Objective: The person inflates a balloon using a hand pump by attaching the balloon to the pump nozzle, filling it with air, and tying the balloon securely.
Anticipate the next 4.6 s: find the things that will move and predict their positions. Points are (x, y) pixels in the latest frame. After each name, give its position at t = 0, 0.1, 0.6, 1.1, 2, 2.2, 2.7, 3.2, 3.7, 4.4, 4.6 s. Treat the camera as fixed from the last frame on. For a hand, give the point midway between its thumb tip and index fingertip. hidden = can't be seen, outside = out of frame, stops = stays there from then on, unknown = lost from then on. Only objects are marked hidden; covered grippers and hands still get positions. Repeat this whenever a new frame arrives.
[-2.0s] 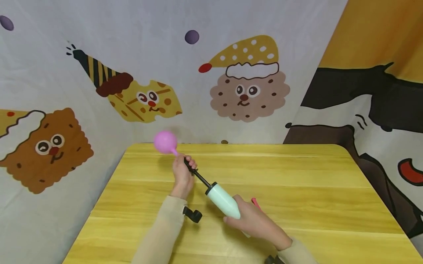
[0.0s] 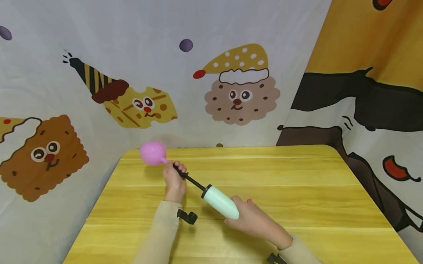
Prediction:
pink balloon: (153, 153) (151, 153) (161, 149) (165, 147) (166, 152) (165, 152) (148, 150) (171, 149) (155, 147) (171, 150) (169, 150)
left hand: (174, 161) (170, 161) (181, 163) (183, 160) (186, 165) (186, 165) (168, 158) (191, 164) (178, 158) (191, 164) (189, 163)
right hand: (227, 214) (231, 217) (230, 212) (220, 205) (221, 207) (218, 205) (233, 214) (226, 207) (225, 210) (221, 205) (219, 205)

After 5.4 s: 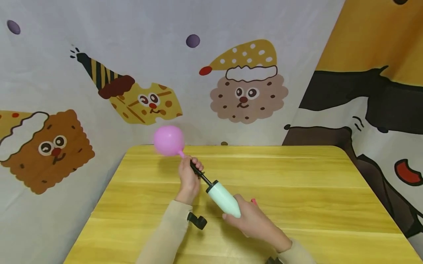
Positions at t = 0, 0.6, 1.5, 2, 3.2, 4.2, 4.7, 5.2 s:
left hand: (190, 157) (191, 158) (194, 159) (186, 158) (186, 158) (193, 161) (185, 150) (195, 158)
right hand: (227, 209) (224, 203) (228, 203) (226, 205) (226, 205) (222, 201) (233, 209) (226, 203)

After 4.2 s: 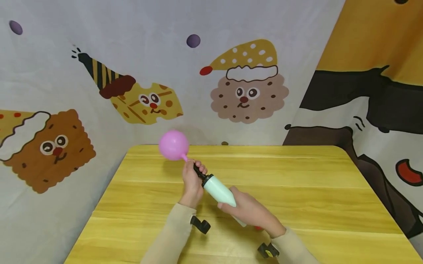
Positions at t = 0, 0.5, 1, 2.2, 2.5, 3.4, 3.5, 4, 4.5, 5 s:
pink balloon: (174, 146) (164, 137) (176, 139) (164, 140) (176, 144) (165, 142) (168, 145) (174, 146) (166, 140) (169, 136)
mint green hand pump: (219, 192) (225, 194) (222, 192) (222, 196) (221, 190) (221, 201) (221, 199) (217, 191) (224, 199) (223, 192)
left hand: (194, 160) (185, 150) (196, 157) (185, 153) (196, 160) (182, 155) (187, 157) (192, 158) (183, 153) (190, 154)
right hand: (222, 201) (234, 208) (226, 203) (229, 207) (224, 200) (228, 212) (227, 210) (222, 200) (236, 216) (231, 205)

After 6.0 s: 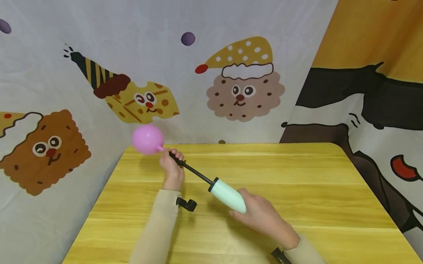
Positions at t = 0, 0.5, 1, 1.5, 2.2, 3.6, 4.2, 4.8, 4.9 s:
pink balloon: (148, 139) (154, 135) (172, 136) (159, 136) (161, 133) (162, 143) (191, 134) (218, 150) (220, 153)
mint green hand pump: (221, 190) (225, 187) (221, 181) (219, 184) (221, 188) (220, 194) (269, 187) (300, 183) (300, 183)
left hand: (168, 149) (178, 148) (194, 152) (180, 148) (184, 148) (173, 153) (192, 161) (203, 173) (204, 174)
right hand: (234, 205) (235, 197) (225, 188) (229, 194) (228, 197) (228, 203) (277, 196) (309, 193) (309, 194)

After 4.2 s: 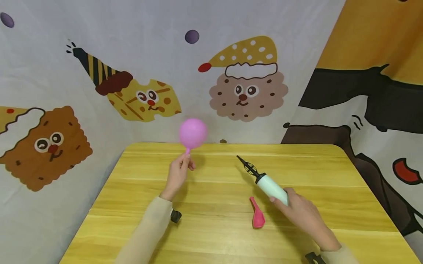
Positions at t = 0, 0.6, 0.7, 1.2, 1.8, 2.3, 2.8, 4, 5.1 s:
pink balloon: (193, 133) (220, 150) (222, 152) (226, 158) (241, 161) (237, 158) (239, 155) (244, 146) (212, 168)
mint green hand pump: (270, 188) (301, 184) (301, 184) (300, 184) (304, 187) stops
left hand: (193, 160) (204, 173) (205, 173) (212, 177) (224, 181) (233, 181) (231, 182) (225, 200) (224, 181)
right hand: (278, 196) (310, 194) (310, 195) (299, 185) (244, 180) (230, 175) (232, 170) (241, 160) (222, 185)

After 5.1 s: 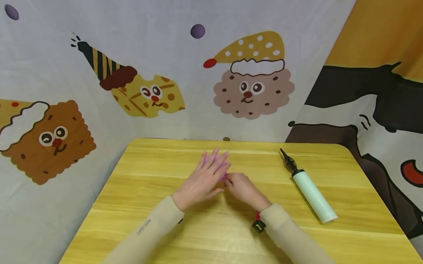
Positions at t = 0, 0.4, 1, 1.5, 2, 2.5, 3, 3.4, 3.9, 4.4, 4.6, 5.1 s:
pink balloon: (215, 166) (203, 175) (200, 180) (205, 181) (205, 183) (206, 180) (212, 173) (212, 174) (197, 174) (198, 180) (200, 186) (206, 200)
left hand: (228, 179) (223, 183) (222, 189) (230, 188) (233, 196) (230, 184) (239, 187) (236, 191) (222, 175) (222, 179) (221, 183) (232, 186)
right hand: (225, 183) (218, 186) (229, 193) (242, 196) (240, 194) (247, 190) (246, 190) (249, 189) (262, 186) (268, 173) (265, 164) (253, 157)

